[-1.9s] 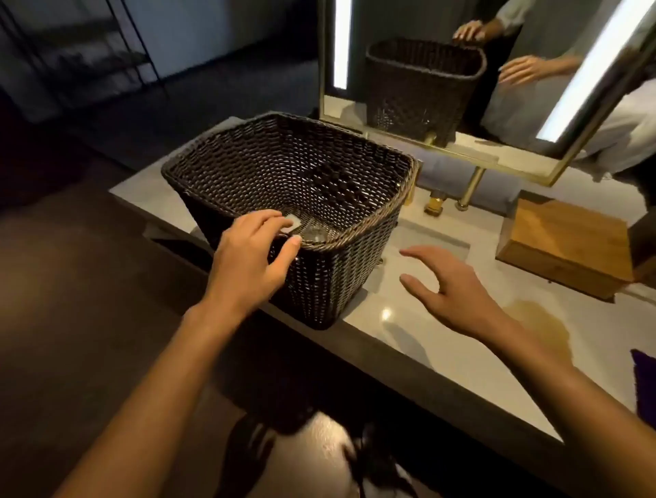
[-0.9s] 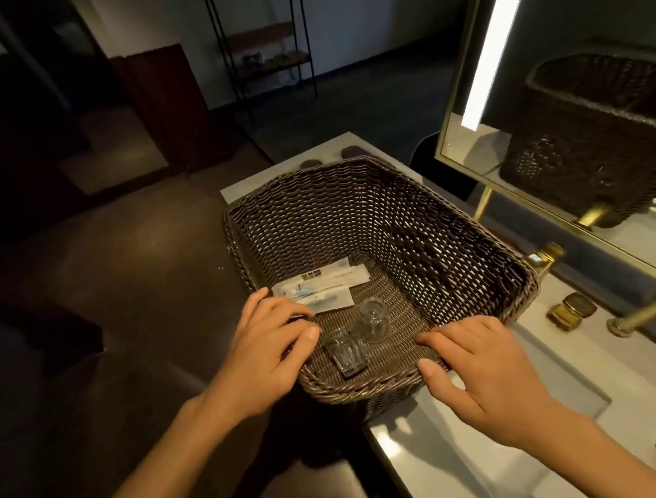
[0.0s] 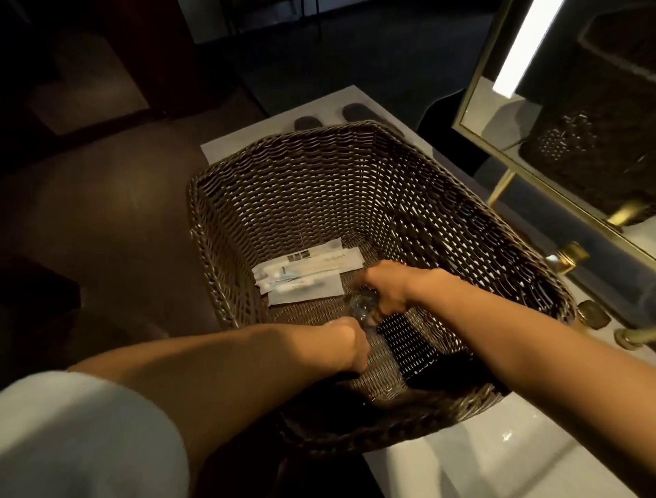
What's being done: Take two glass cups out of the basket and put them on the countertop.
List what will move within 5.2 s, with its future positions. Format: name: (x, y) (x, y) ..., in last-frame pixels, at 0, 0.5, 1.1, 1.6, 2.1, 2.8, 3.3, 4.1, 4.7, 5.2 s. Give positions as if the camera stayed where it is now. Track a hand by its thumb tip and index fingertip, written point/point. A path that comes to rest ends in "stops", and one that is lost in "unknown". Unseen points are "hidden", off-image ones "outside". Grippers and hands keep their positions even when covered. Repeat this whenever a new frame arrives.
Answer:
clear glass cup: (329, 344) (330, 339) (321, 278) (327, 284) (452, 315) outside hidden outside outside outside
clear glass cup: (364, 305) (364, 309) (374, 305) (432, 272) outside hidden hidden outside outside outside
left hand: (360, 362)/(351, 352) (335, 335)/(334, 329) (332, 290)/(349, 243) (346, 304)/(357, 227) (475, 371)/(519, 237) unknown
right hand: (376, 316)/(350, 285) (369, 312)/(358, 303) (380, 297)/(362, 290) (435, 292)/(422, 236) outside unknown

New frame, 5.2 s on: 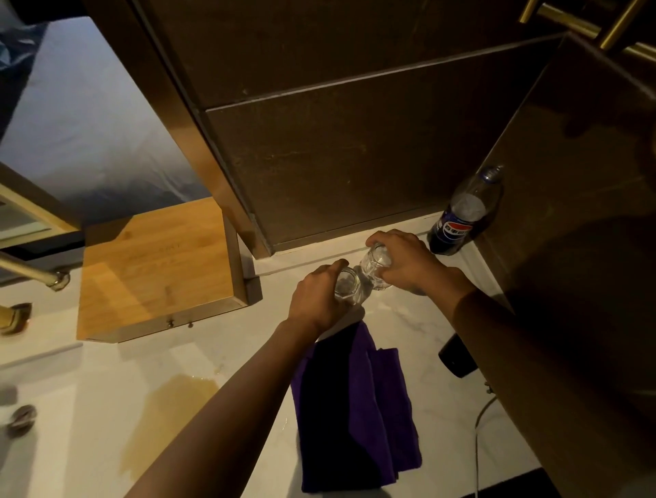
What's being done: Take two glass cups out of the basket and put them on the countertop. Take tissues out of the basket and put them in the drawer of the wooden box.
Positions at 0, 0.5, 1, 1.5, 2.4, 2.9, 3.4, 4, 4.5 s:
left hand: (357, 300)/(346, 260) (351, 305)/(340, 254) (241, 316)/(233, 320) outside unknown
right hand: (377, 274)/(369, 241) (374, 273)/(368, 238) (327, 254)/(314, 230) outside outside outside outside outside outside

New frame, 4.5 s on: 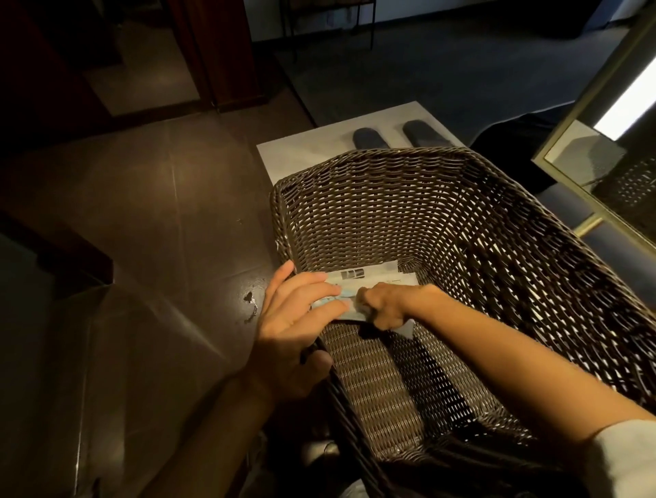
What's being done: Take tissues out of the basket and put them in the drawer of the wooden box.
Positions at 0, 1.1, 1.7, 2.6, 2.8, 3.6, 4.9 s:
bunch of white tissue packets: (362, 294) (366, 292) (355, 292) (353, 293) (355, 294) (357, 288) (578, 404)
left hand: (325, 328)/(344, 295) (323, 324)/(344, 293) (322, 324)/(344, 291) (321, 325)/(345, 291) (319, 323)/(342, 294) (319, 325)/(339, 296) (372, 377)/(370, 362)
right hand: (364, 331)/(365, 317) (334, 324)/(353, 288) (366, 310)/(358, 285) (351, 310)/(342, 293) (359, 306)/(344, 280) (361, 292)/(359, 285) (567, 444)/(601, 437)

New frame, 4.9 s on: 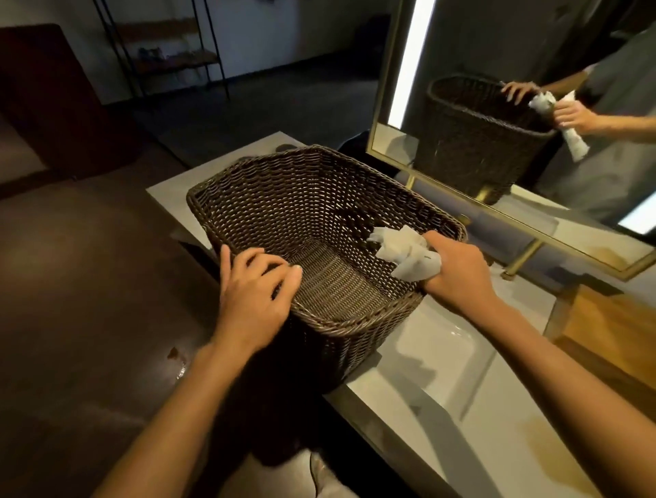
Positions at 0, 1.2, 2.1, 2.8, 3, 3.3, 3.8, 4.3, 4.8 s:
bunch of white tissue packets: (410, 255) outside outside outside outside outside outside (603, 400) (610, 394)
wooden box drawer: hidden (630, 385) (627, 390) (616, 391) (616, 397) (614, 403) stops
left hand: (296, 271)/(296, 278) (605, 392)/(577, 362) (618, 388)/(628, 403) (615, 408)/(633, 424) (611, 418)/(629, 434) (612, 423)/(620, 436) (564, 424)/(597, 381) (573, 425)/(595, 383) (601, 426)/(602, 387)
right hand: (412, 276)/(420, 260) outside (629, 358)/(649, 339) (629, 359)/(649, 339) (629, 359)/(651, 341) (631, 359)/(655, 348) (621, 363)/(655, 354) (577, 388)/(591, 383) (625, 406)/(630, 385)

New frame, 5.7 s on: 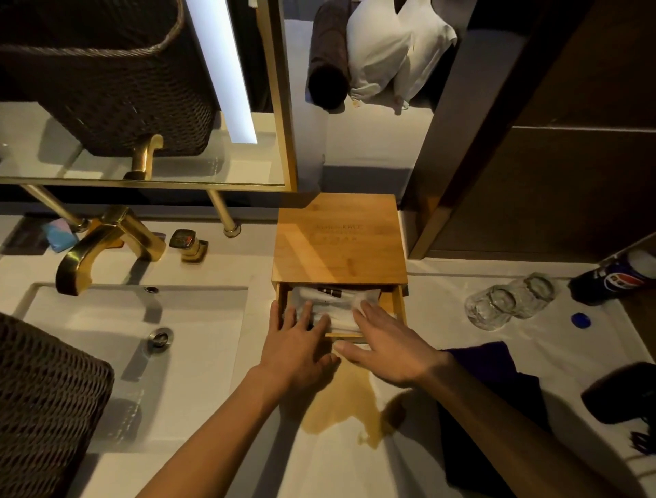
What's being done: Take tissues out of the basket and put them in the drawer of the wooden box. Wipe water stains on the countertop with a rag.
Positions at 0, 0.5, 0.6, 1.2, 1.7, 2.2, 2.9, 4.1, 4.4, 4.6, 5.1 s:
wooden box drawer: (341, 312) (341, 312) (341, 312) (341, 312) (341, 312) (341, 312) (343, 317) (348, 294) (347, 291) (346, 289) (340, 292)
left hand: (337, 349)/(329, 309) (350, 338)/(326, 283) (349, 336)/(326, 284) (344, 342)/(323, 298) (352, 337)/(339, 290) (346, 343)/(325, 299) (326, 245)/(317, 218) (326, 243)/(318, 215) (326, 244)/(317, 216) (326, 245)/(317, 216) (285, 348)/(276, 312)
right hand: (336, 341)/(349, 304) (327, 307)/(341, 284) (326, 306)/(340, 285) (327, 319)/(341, 298) (332, 310)/(337, 287) (335, 326)/(348, 298) (334, 342)/(329, 346) (334, 300)/(329, 305) (334, 294)/(330, 300) (334, 291)/(332, 303) (452, 384)/(462, 360)

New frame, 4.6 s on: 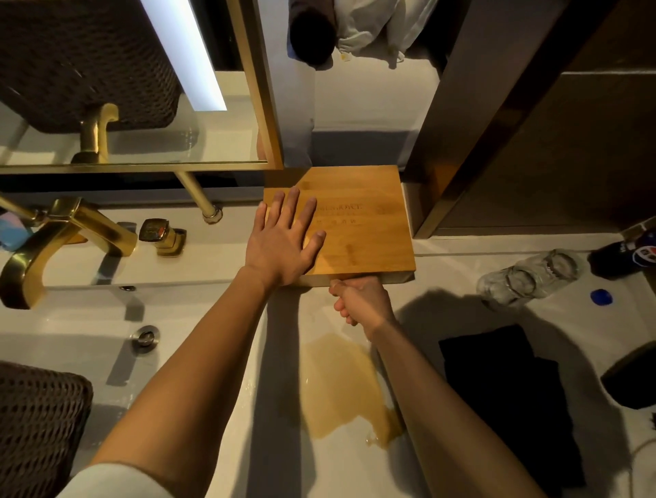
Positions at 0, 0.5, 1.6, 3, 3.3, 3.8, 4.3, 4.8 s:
purple rag: (512, 402) (513, 409) (431, 399) (316, 354) (310, 372) (395, 373) (437, 458) (373, 372)
left hand: (321, 230)/(308, 195) (279, 354)/(267, 312) (244, 488)/(221, 438) stops
right hand: (332, 281)/(330, 294) (466, 378)/(475, 349) (403, 391)/(416, 348) (292, 369)/(265, 344) (295, 400)/(258, 395) (369, 387)/(346, 351) (410, 440)/(434, 412) (339, 361)/(352, 324)

